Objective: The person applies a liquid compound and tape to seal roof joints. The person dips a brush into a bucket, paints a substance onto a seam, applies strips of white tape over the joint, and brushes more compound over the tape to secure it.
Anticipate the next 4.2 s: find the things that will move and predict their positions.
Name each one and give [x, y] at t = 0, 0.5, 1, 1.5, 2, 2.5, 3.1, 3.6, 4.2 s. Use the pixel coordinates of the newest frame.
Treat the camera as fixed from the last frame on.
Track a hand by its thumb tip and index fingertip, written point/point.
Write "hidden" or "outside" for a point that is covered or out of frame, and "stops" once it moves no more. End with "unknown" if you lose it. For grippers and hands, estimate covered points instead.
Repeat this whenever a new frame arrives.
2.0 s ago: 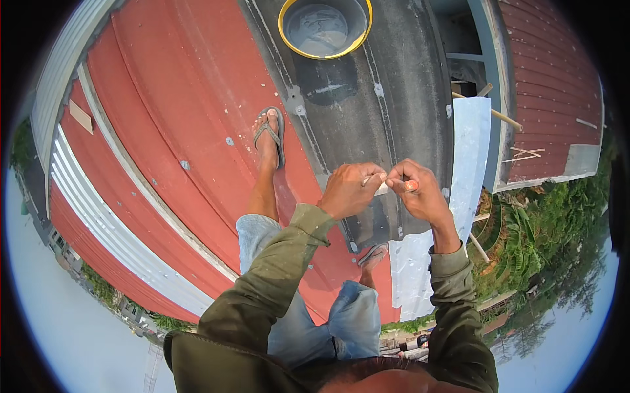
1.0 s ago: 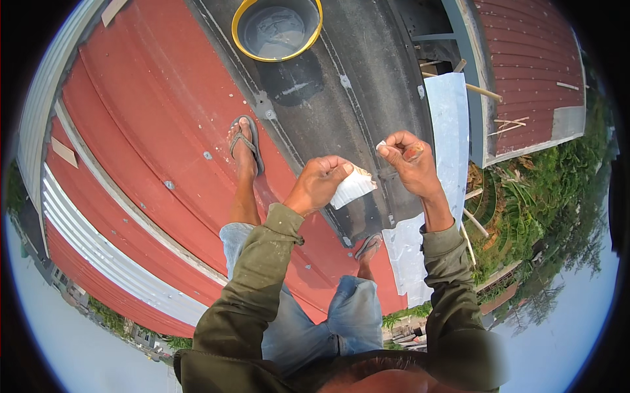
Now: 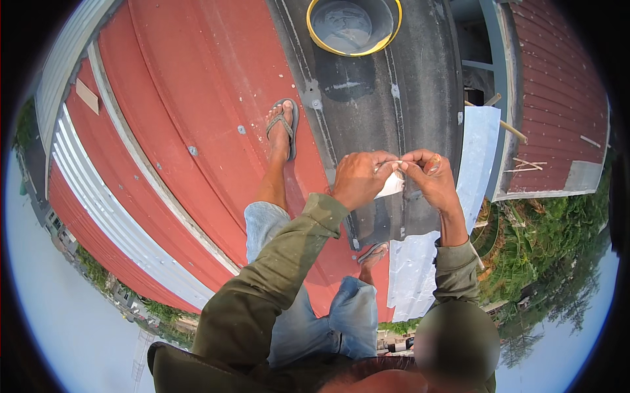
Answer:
paintbrush with orange-tipped handle: [431, 169] [430, 170] [433, 166] [431, 172] [430, 167] [436, 175] [431, 176] [430, 178] [409, 127]
folded white tape sheet: [391, 185] [388, 187] [392, 195] [389, 199] [393, 196] [389, 199] [395, 192] [391, 195] [377, 177]
left hand: [397, 166]/[394, 162] [392, 165]/[390, 164] [400, 172]/[398, 172] [401, 171]/[401, 180] [401, 169]/[403, 173] [397, 175]/[398, 185] [396, 171]/[395, 169] [397, 167]/[396, 176] [374, 153]/[368, 153]
right hand: [403, 165]/[402, 161] [403, 169]/[399, 162] [408, 168]/[407, 166] [407, 176]/[404, 170] [409, 169]/[411, 168] [409, 175]/[411, 170] [407, 171]/[408, 167] [409, 171]/[409, 169] [382, 127]/[382, 129]

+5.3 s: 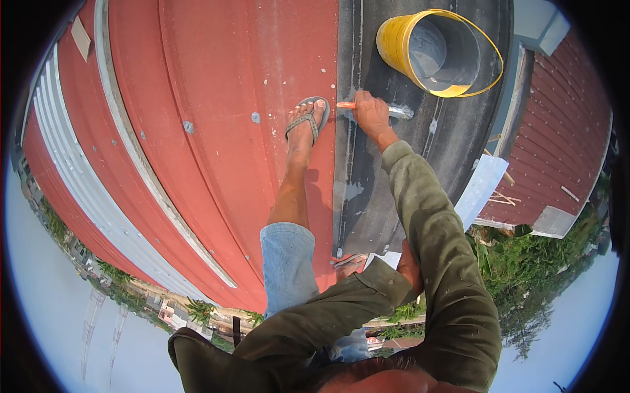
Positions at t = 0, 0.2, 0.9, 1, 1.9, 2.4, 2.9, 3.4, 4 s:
paintbrush with orange-tipped handle: [376, 108] [374, 110] [376, 109] [375, 110] [377, 114] [382, 124] [479, 105] [444, 57] [451, 114]
left hand: [418, 241]/[433, 239] [412, 238]/[430, 235] [416, 237]/[433, 235] [418, 236]/[434, 234] [432, 257]/[425, 249] [427, 268]/[421, 262] [426, 271]/[420, 270] [422, 266]/[419, 271] [418, 276]/[416, 279]
right hand: [355, 104]/[359, 100] [352, 105]/[358, 101] [356, 98]/[360, 96] [356, 100]/[359, 98] [360, 109]/[356, 100] [363, 117]/[361, 101] [494, 94]/[480, 97] [441, 48]/[452, 50] [481, 122]/[469, 114]

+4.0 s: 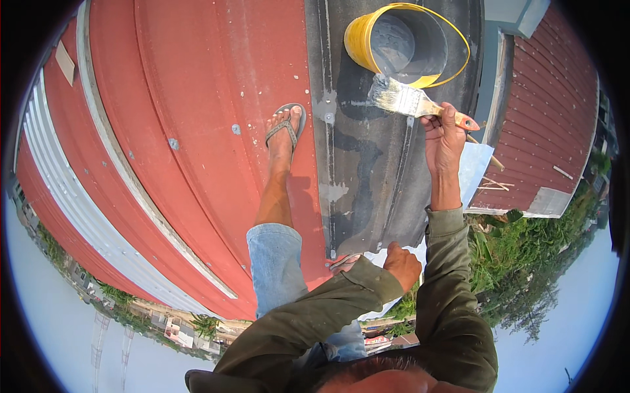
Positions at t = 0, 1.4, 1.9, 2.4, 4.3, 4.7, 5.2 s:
paintbrush with orange-tipped handle: [421, 105] [341, 123] [340, 129] [382, 123] [344, 118] [316, 128] [370, 130]
right hand: [452, 109]/[440, 102] [344, 135]/[340, 125] [343, 144]/[337, 133] [380, 136]/[387, 128] [343, 126]/[346, 120] [315, 142]/[309, 135] [366, 140]/[368, 132]

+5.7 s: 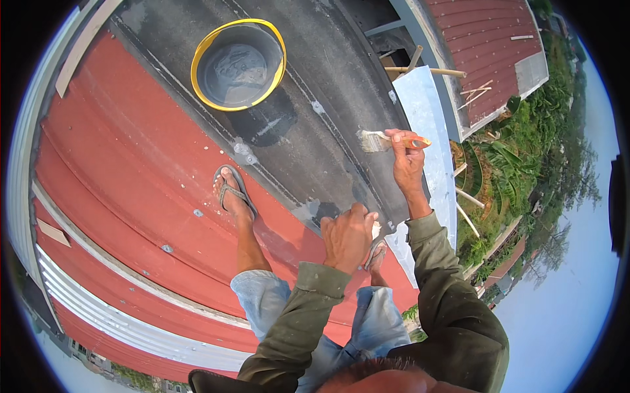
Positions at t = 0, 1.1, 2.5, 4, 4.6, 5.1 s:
paintbrush with orange-tipped handle: [392, 141] [390, 204] [399, 195] [399, 198] [395, 207] [398, 222]
folded white tape sheet: [375, 230] [368, 211] [364, 208] [362, 221] [363, 229] [366, 234]
left hand: [374, 217]/[365, 218] [372, 203]/[365, 202] [375, 197]/[368, 195] [367, 203]/[364, 206] [363, 206]/[361, 211] [367, 210]/[364, 214]
right hand: [395, 137]/[393, 136] [382, 205]/[381, 202] [381, 195]/[383, 194] [381, 206]/[379, 204] [384, 215]/[378, 208] [385, 224]/[385, 218]

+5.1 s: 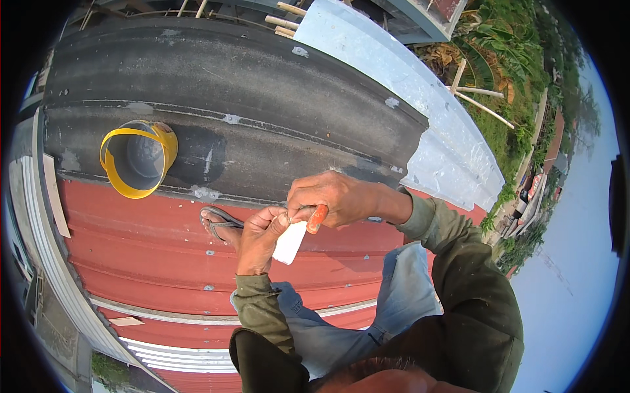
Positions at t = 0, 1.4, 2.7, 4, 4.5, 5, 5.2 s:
paintbrush with orange-tipped handle: [319, 213] [310, 200] [301, 189] [296, 195] [275, 35] [274, 31] [269, 29]
folded white tape sheet: [289, 241] [286, 231] [280, 226] [267, 220] hidden hidden hidden
left hand: [284, 213]/[292, 214] [275, 206]/[285, 208] [273, 207]/[280, 204] [267, 211]/[266, 205] [281, 242]/[273, 238] [259, 272]/[250, 256] [203, 203]/[203, 204]
right hand: [300, 224]/[299, 217] [289, 208]/[285, 203] [276, 205]/[278, 200] [276, 209]/[272, 205] [259, 39]/[266, 29] [260, 28]/[258, 24] [255, 28]/[254, 24]

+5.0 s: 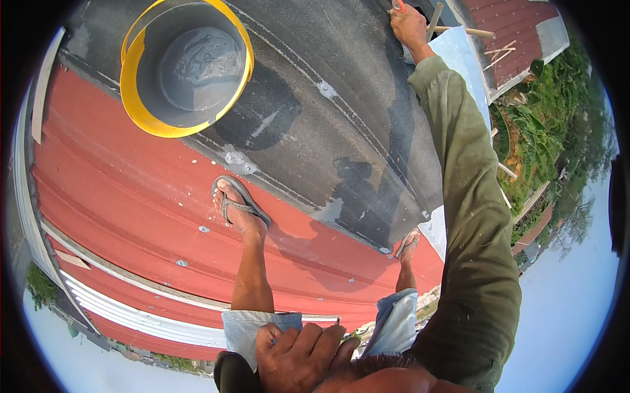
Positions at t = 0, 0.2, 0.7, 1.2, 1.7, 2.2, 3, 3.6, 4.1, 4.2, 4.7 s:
paintbrush with orange-tipped handle: [407, 25] [404, 19] [402, 14] [401, 24] [410, 26] [414, 27] [410, 33] [413, 35] outside [149, 44] [173, 56]
left hand: [356, 331]/[336, 302] [254, 186]/[243, 183] [224, 184]/[222, 185] [221, 183]/[225, 182] [228, 177]/[225, 180] [324, 276]/[292, 248] [348, 330]/[328, 316] [362, 312]/[347, 315] [398, 275]/[390, 272] [399, 270]/[392, 263] [395, 272]/[398, 269]
right hand: [395, 11]/[395, 6] [391, 8]/[392, 3] [390, 8]/[389, 3] [384, 10]/[394, 11] [388, 9]/[396, 16] [390, 9]/[395, 12] [388, 14]/[393, 16] [394, 7]/[401, 18] unknown

